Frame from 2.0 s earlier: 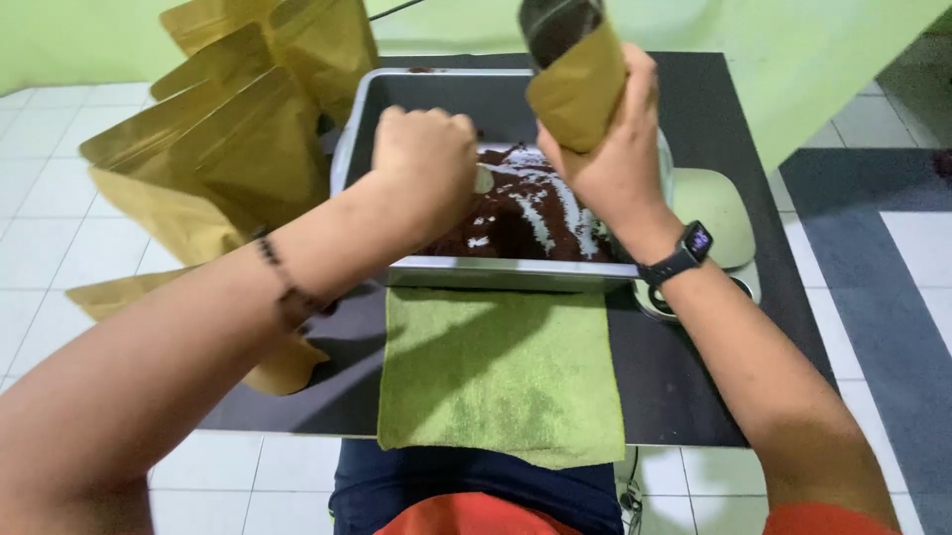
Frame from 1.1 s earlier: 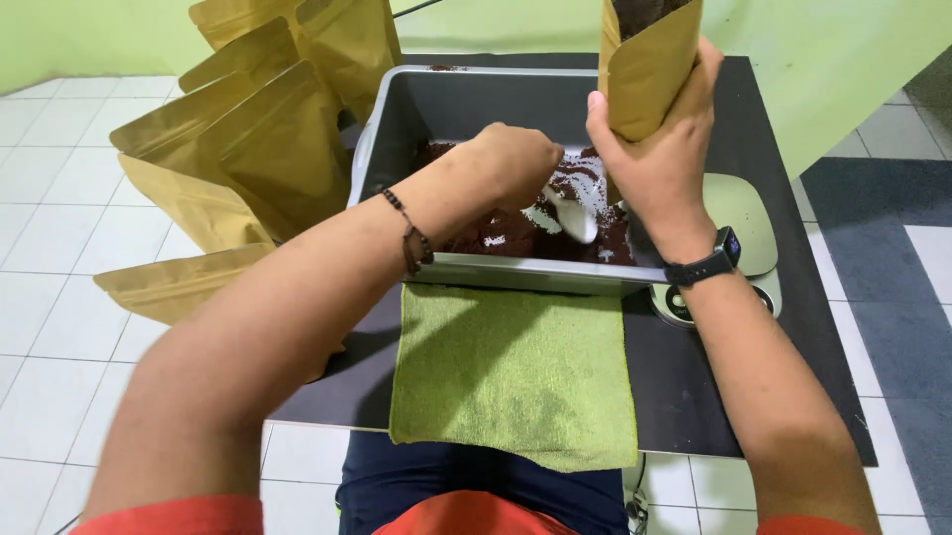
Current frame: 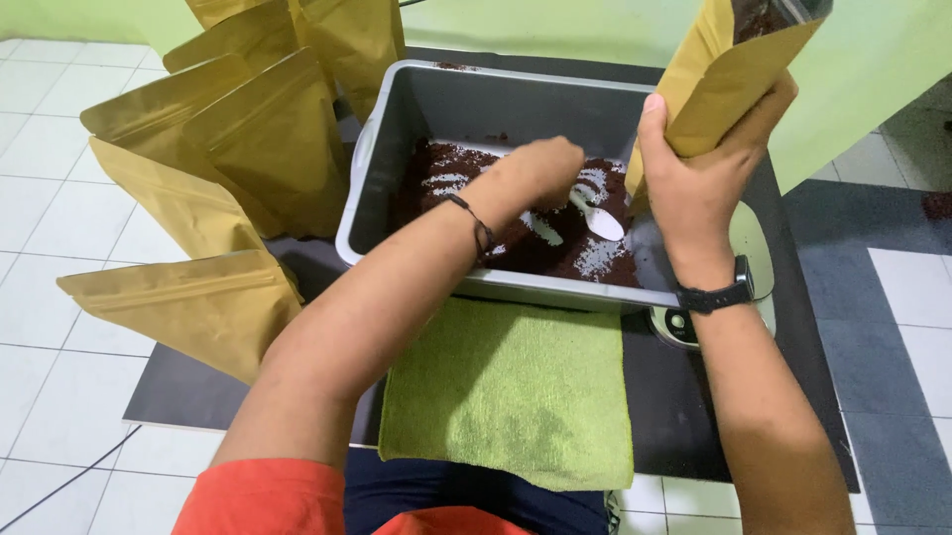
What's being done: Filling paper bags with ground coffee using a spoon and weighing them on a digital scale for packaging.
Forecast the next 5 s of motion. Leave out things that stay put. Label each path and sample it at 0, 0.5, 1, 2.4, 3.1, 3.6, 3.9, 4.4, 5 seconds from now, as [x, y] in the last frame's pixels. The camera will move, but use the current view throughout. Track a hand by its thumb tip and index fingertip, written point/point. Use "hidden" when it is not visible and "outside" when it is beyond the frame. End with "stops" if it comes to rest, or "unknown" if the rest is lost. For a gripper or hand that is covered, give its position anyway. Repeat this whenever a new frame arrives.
white plastic spoon: [586, 210] [592, 196] [591, 193] [549, 175] [570, 180] [579, 196] [591, 201] [588, 197] [588, 155]
open kraft paper pouch: [714, 101] [707, 95] [692, 90] [657, 87] [704, 88] [708, 89] [711, 90] [702, 93] [720, 113]
left hand: [553, 189]/[557, 192] [558, 176]/[563, 187] [561, 177]/[566, 185] [549, 138]/[550, 137] [552, 170]/[562, 161] [551, 192]/[555, 185] [564, 194]/[570, 188] [565, 193]/[567, 184] [562, 167]/[565, 154]
right hand: [660, 96]/[754, 64] [650, 99]/[733, 64] [639, 103]/[708, 71] [613, 130]/[699, 61] [647, 108]/[733, 69] [646, 113]/[729, 68] [648, 112]/[731, 69] [643, 116]/[713, 73] [660, 131]/[717, 94]

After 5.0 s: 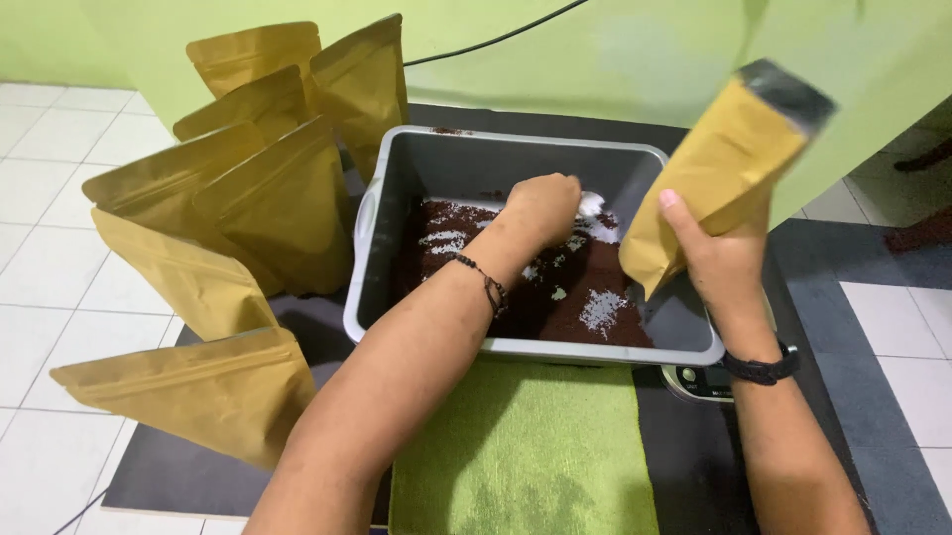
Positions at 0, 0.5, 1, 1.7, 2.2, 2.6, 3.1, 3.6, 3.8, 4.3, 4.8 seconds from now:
white plastic spoon: [585, 205] [593, 273] [588, 260] [565, 283] [527, 147] [612, 124] [539, 166] [561, 278] [584, 323] [560, 247] [600, 75]
open kraft paper pouch: [721, 174] [717, 177] [716, 180] [706, 182] [661, 207] [645, 221] [681, 192] [689, 188] [692, 186] [684, 191] [654, 208]
left hand: [560, 216]/[561, 204] [571, 252]/[585, 263] [560, 246]/[575, 251] [552, 269]/[559, 273] [499, 107]/[492, 122] [571, 77]/[560, 105] [463, 178]/[489, 174] [543, 270]/[548, 271] [572, 311]/[580, 317] [528, 217]/[545, 220] [554, 47]/[528, 55]
right hand: [664, 190]/[717, 156] [659, 204]/[727, 163] [663, 201]/[722, 160] [645, 210]/[713, 165] [617, 246]/[649, 184] [607, 256]/[647, 192] [636, 216]/[695, 174] [646, 205]/[701, 175] [645, 204]/[700, 174] [637, 212]/[695, 176] [612, 239]/[659, 188]

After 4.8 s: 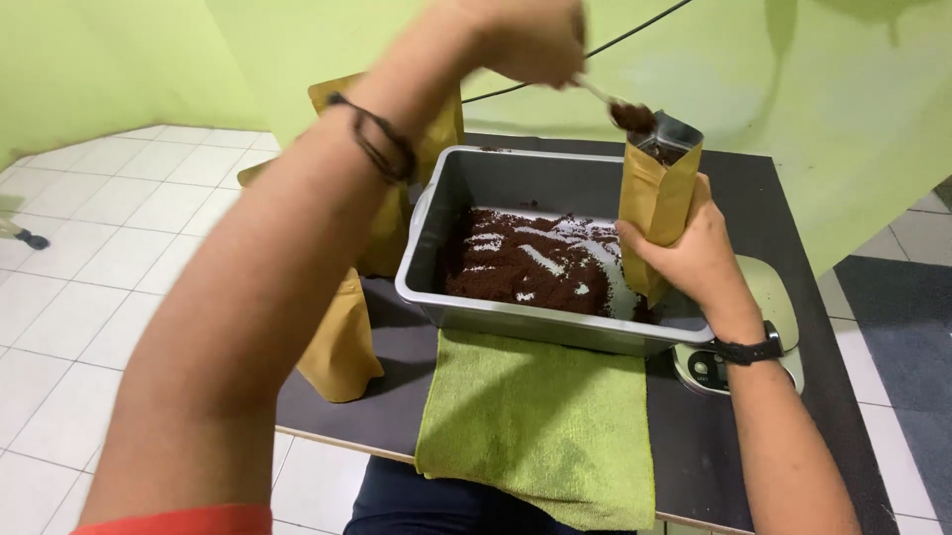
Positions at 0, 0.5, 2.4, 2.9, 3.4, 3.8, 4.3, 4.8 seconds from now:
white plastic spoon: [601, 94] [568, 139] [645, 128] [591, 133] [556, 257] stops
open kraft paper pouch: [656, 204] [664, 198] [659, 204] [736, 157] [855, 205] [818, 245] [806, 246] [806, 246]
left hand: [563, 74]/[544, 81] [525, 159]/[534, 143] [600, 93]/[612, 103] [542, 158]/[558, 146] [528, 263]/[535, 260] stops
right hand: [618, 228]/[663, 188] [624, 224]/[666, 187] [618, 227]/[666, 188] [687, 172]/[748, 134] [803, 208]/[885, 182] [764, 253]/[834, 235] [936, 275]/[922, 255] outside/[908, 294]

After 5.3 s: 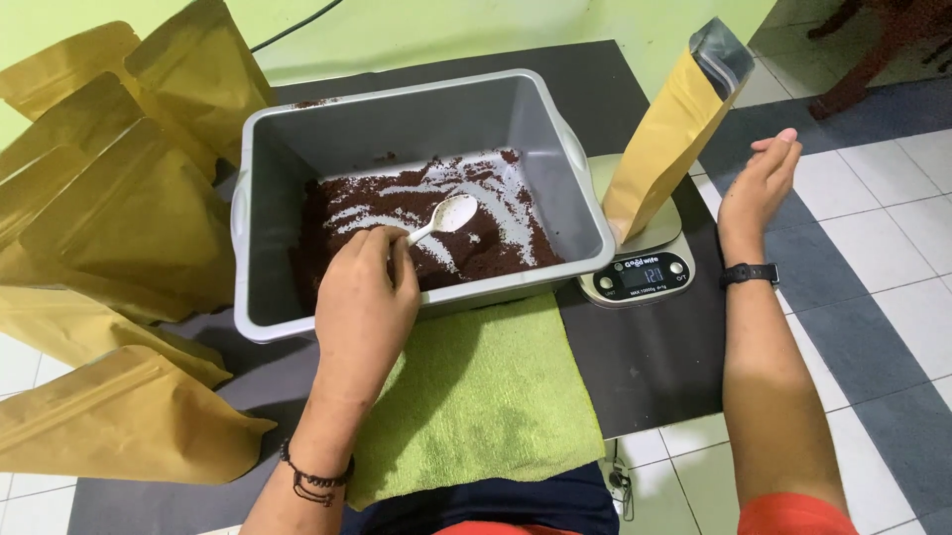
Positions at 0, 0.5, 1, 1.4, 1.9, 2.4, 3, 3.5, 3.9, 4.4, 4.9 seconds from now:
white plastic spoon: [427, 229] [429, 227] [438, 232] [422, 191] [495, 255] [474, 185] outside [605, 11] [465, 76] [491, 187] [511, 247]
open kraft paper pouch: [672, 134] [672, 134] [672, 134] [672, 134] [672, 134] [675, 135] [630, 114] [632, 109] [694, 101] [689, 127] [687, 128]
left hand: [400, 247]/[404, 243] [403, 249]/[406, 243] [409, 246]/[416, 244] [384, 216]/[405, 216] [484, 244]/[489, 263] [416, 173]/[439, 199] outside/[408, 26] [566, 20]/outside [426, 93]/[447, 92] [450, 182]/[473, 190] [461, 227]/[479, 244]
right hand: [793, 138]/[753, 153] [787, 139]/[747, 148] [771, 137]/[737, 147] [770, 135]/[736, 145] [765, 133]/[734, 144] [658, 167]/[706, 87] [585, 146]/[636, 68] [585, 145]/[639, 59] [671, 100]/[739, 54] [662, 135]/[753, 93] [650, 143]/[739, 96]

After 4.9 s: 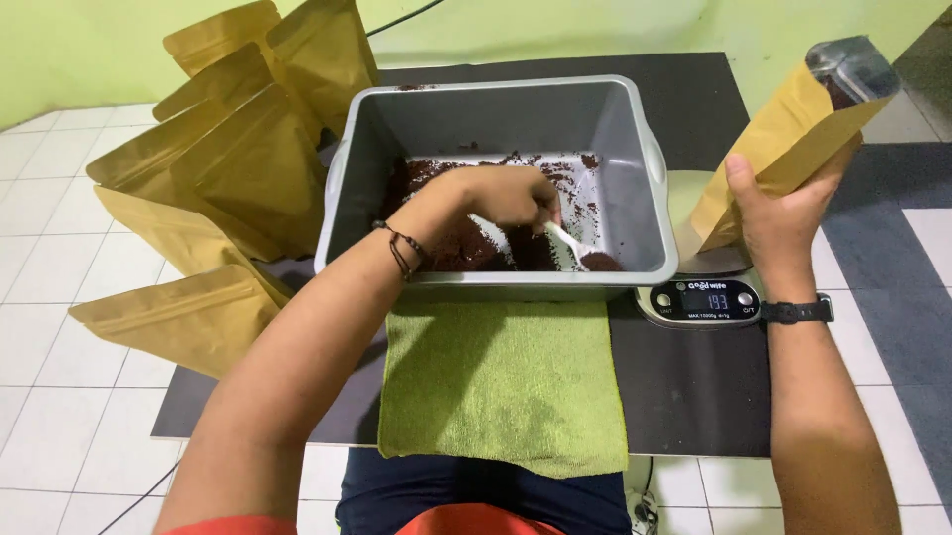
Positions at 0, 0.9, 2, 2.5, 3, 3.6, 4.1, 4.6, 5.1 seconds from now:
white plastic spoon: [570, 242] [734, 31] [491, 198] [486, 207] [486, 206] [492, 190] [579, 104] [635, 77] [592, 95]
open kraft paper pouch: [782, 149] [752, 148] [755, 151] [755, 151] [755, 151] [755, 151] [759, 144] [701, 132] [665, 132]
left hand: [525, 216]/[539, 235] outside [459, 211]/[469, 201] [457, 218]/[468, 209] [456, 217]/[468, 208] [456, 205]/[471, 193] [526, 141]/[548, 109] [561, 75]/[608, 46] [563, 77]/[566, 45]
right hand: [736, 159]/[848, 120] [700, 166]/[782, 119] [881, 151]/[895, 111] [922, 160]/[893, 158] [906, 153]/[882, 139] [734, 200]/[817, 109] [692, 191]/[763, 141] [657, 189]/[738, 81] [642, 189]/[696, 84]

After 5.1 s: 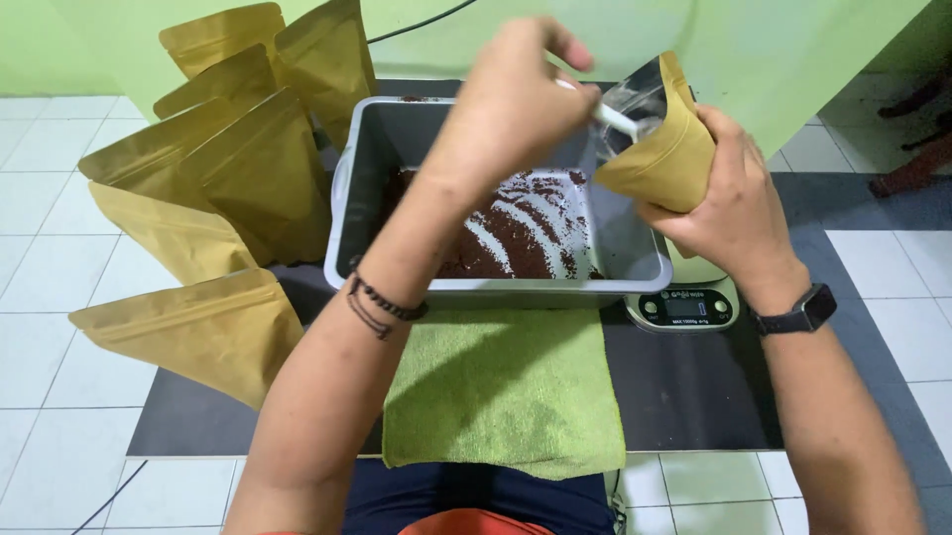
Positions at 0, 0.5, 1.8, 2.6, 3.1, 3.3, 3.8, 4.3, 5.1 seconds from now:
white plastic spoon: [611, 116] [529, 104] [482, 214] [481, 214] [556, 126] [628, 124] [617, 138] [494, 136] [624, 154]
open kraft paper pouch: [662, 153] [749, 140] [742, 178] [742, 178] [717, 159] [694, 165] [692, 172] [741, 155] [678, 182]
left hand: [586, 97]/[589, 69] [456, 131]/[512, 103] [461, 223]/[460, 215] [461, 223]/[458, 214] [515, 143]/[511, 123] [608, 122]/[612, 65] [577, 122]/[552, 84] [481, 152]/[478, 138] [597, 143]/[583, 104]
right hand: [641, 204]/[695, 111] [702, 158]/[788, 108] [869, 205]/[838, 186] [817, 197]/[809, 162] [674, 182]/[742, 137] [661, 209]/[738, 127] [664, 218]/[735, 134] [686, 183]/[769, 135] [646, 227]/[720, 151]

